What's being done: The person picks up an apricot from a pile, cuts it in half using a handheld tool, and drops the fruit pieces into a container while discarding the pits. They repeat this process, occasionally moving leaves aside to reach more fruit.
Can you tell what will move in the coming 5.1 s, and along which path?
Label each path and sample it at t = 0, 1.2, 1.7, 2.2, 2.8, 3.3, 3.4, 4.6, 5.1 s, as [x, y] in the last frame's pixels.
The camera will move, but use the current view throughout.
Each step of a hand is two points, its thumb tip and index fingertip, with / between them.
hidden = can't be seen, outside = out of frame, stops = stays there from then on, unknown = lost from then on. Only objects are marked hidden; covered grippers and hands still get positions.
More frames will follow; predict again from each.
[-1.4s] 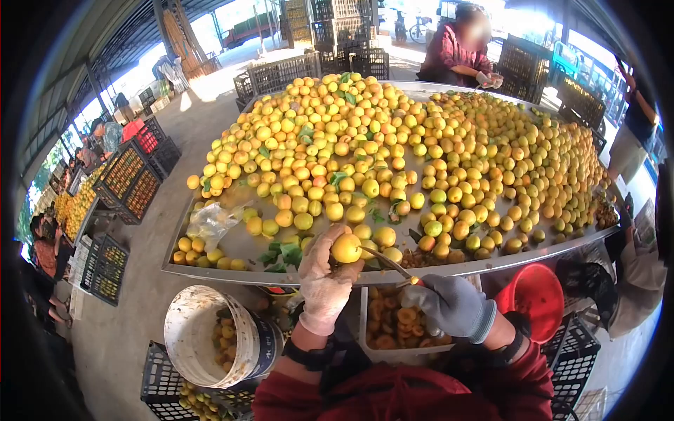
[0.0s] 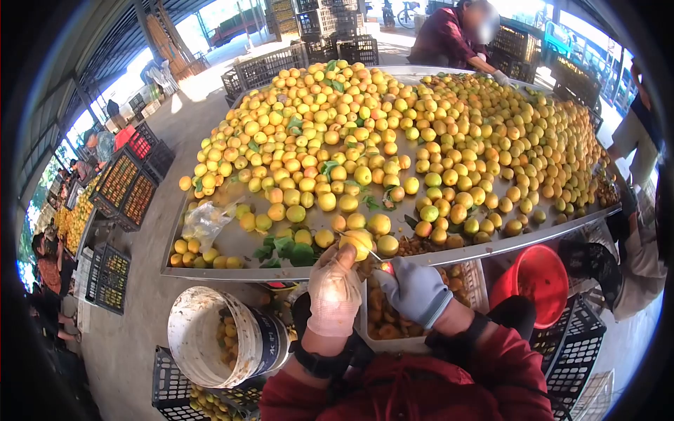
red-handled curved pitting knife: [383, 265] [411, 273] [408, 270] [406, 269] [403, 269] [408, 272] [407, 272] [384, 265] [392, 261]
yellow-orange apricot: [355, 244] [348, 236] [347, 235] [343, 234] [345, 235] [338, 237] [339, 238] [358, 248] [364, 244]
left hand: [346, 246]/[357, 235] [330, 235]/[351, 224] [334, 234]/[344, 217] [334, 237]/[342, 218] [334, 237]/[344, 219] [339, 245]/[335, 220] [343, 246]/[336, 219] [356, 251]/[358, 236] [359, 247]/[362, 230]
right hand: [376, 276]/[398, 276] [408, 290]/[412, 290] [405, 287]/[419, 288] [404, 286]/[419, 283] [400, 286]/[418, 285] [400, 292]/[409, 285] [401, 291]/[409, 285] [375, 275]/[392, 277] [384, 280]/[384, 280]

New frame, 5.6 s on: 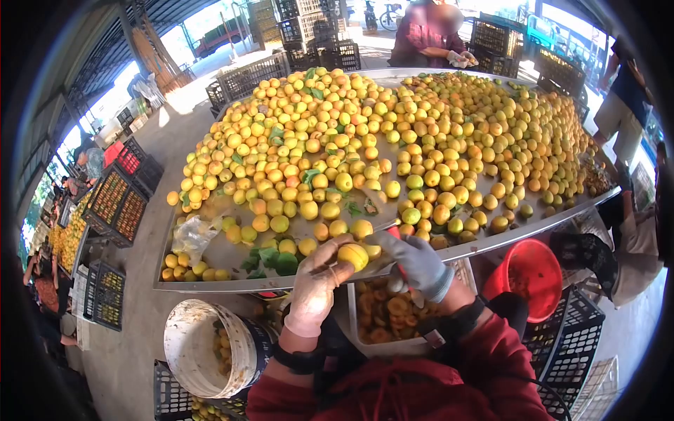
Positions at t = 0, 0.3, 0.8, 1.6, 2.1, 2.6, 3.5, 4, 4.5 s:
red-handled curved pitting knife: [391, 227] [387, 233] [384, 236] [404, 244] [415, 244] [405, 248] [404, 254] [404, 237] [392, 247]
yellow-orange apricot: [352, 257] [360, 253] [366, 260] [376, 261] [386, 265] [377, 271] [363, 257] [366, 263] [367, 274]
left hand: [352, 267]/[348, 237] [356, 266]/[350, 237] [371, 278]/[365, 247] [384, 274]/[386, 243] [396, 274]/[386, 243] [386, 277]/[378, 253] [358, 256]/[363, 238] [378, 277]/[367, 240] [373, 291]/[366, 248]
right hand: [382, 233]/[376, 253] [376, 242]/[367, 258] [363, 257]/[359, 257] [377, 255]/[368, 267] [394, 248]/[378, 263] [385, 254]/[373, 272] [380, 247]/[365, 257] [378, 254]/[370, 248] [370, 265]/[366, 266]

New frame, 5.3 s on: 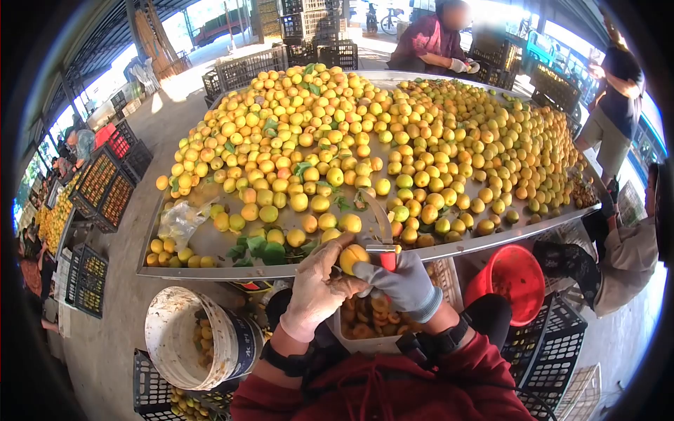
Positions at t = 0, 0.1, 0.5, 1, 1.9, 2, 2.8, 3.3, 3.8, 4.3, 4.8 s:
red-handled curved pitting knife: [386, 250] [388, 248] [378, 263] [367, 271] [352, 269] [350, 270] [350, 265] stops
yellow-orange apricot: [354, 259] [350, 257] [323, 244] [320, 244] [324, 249] [327, 247] [325, 250] [322, 249] [323, 251] stops
left hand: [362, 280]/[354, 237] [362, 277]/[351, 237] [326, 257]/[313, 218] [318, 255]/[310, 226] [315, 254]/[324, 232] [316, 250]/[326, 230] [315, 246]/[333, 233] [315, 243]/[334, 238] [315, 243]/[328, 235] [316, 246]/[335, 242] [325, 246]/[336, 239]
right hand: [361, 268]/[355, 258] [365, 264]/[358, 254] [380, 279]/[375, 273] [366, 289]/[367, 283] [347, 290]/[353, 280] [344, 289]/[353, 278] [349, 279]/[361, 275] [338, 276]/[350, 275] [344, 272]/[345, 292] [342, 274]/[343, 293] [343, 277]/[357, 274]

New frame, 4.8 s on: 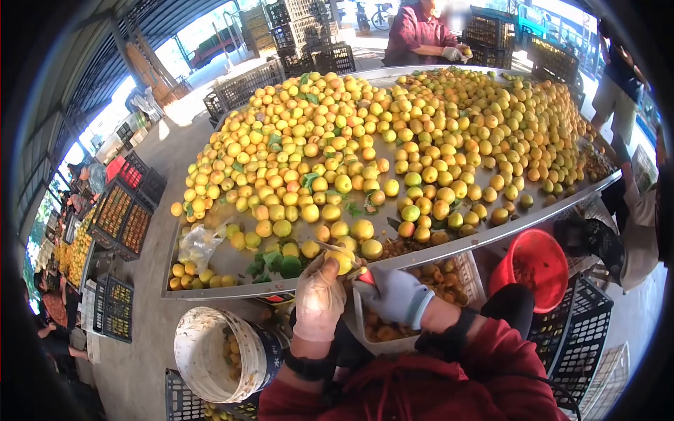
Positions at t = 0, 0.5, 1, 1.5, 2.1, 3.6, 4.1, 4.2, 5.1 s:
red-handled curved pitting knife: [360, 272] [358, 276] [391, 228] [407, 210] [400, 228] [380, 238] [393, 235] [401, 234] [414, 254]
yellow-orange apricot: [338, 260] [338, 262] [325, 230] [345, 243] stops
yellow apricot: [347, 244] [347, 244] [347, 244] [347, 244] hidden [363, 268] hidden hidden hidden
left hand: [330, 259]/[343, 249] [350, 268]/[340, 250] [335, 264]/[332, 249] [305, 246]/[302, 236] [315, 253]/[314, 248] [373, 281]/[363, 247] [385, 277]/[377, 246] [391, 278]/[394, 260] [403, 289]/[404, 262]
right hand: [353, 286]/[368, 281] [356, 288]/[372, 283] [384, 246]/[381, 250] [409, 223]/[405, 228] [402, 239]/[407, 230] [364, 253]/[358, 258] [374, 248]/[364, 242] [382, 247]/[370, 239] [393, 267]/[381, 258]

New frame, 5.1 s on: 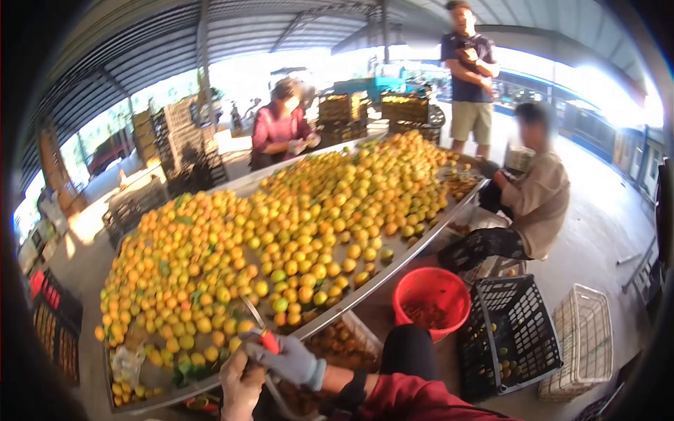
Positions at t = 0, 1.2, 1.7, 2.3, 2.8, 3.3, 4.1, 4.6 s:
red-handled curved pitting knife: [265, 335] [267, 347] [260, 338] [235, 353] [239, 349] [258, 347] [291, 320] [323, 287]
yellow apricot: hidden hidden hidden hidden hidden hidden [235, 359] [249, 358]
left hand: [265, 360]/[259, 342] [263, 376]/[252, 352] [250, 375]/[234, 351] [232, 376]/[206, 354] [238, 364]/[222, 342] [231, 367]/[224, 349] [227, 362]/[233, 351] [245, 359]/[246, 347]
right hand: [250, 347]/[246, 344] [256, 360]/[267, 365] [251, 352]/[244, 351] [223, 363]/[212, 358] [223, 364]/[223, 358] [237, 365]/[229, 343] [280, 335]/[278, 333] [308, 302]/[306, 310]

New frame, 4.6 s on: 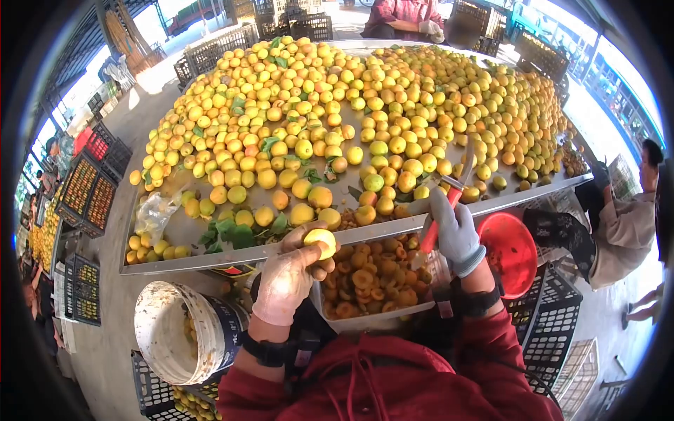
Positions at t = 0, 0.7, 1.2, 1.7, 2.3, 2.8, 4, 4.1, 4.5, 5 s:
red-handled curved pitting knife: [456, 187] [353, 196] [341, 202] [349, 196] [432, 205] [465, 201] [407, 224] [408, 224] [393, 233] [381, 248]
yellow apricot: [320, 243] [307, 240] [294, 242] [295, 243] [324, 251] [339, 252] [302, 254] [301, 253] [296, 250] [293, 250]
apricot half: hidden hidden [350, 219] [351, 216] [412, 230] hidden hidden hidden hidden hidden
left hand: [317, 246]/[323, 228] [307, 241]/[311, 225] [294, 242]/[299, 226] [296, 244]/[298, 226] [324, 260]/[325, 233] [337, 270]/[341, 234] [289, 250]/[299, 231] [286, 249]/[299, 231] [281, 244]/[295, 227] [282, 243]/[291, 229]
right hand: [431, 197]/[418, 205] [358, 210]/[368, 204] [344, 220]/[350, 209] [354, 216]/[368, 214] [420, 218]/[428, 220] [458, 201]/[432, 221] [363, 224]/[353, 223] [362, 226]/[351, 223] [346, 235]/[335, 224] [336, 244]/[326, 236]

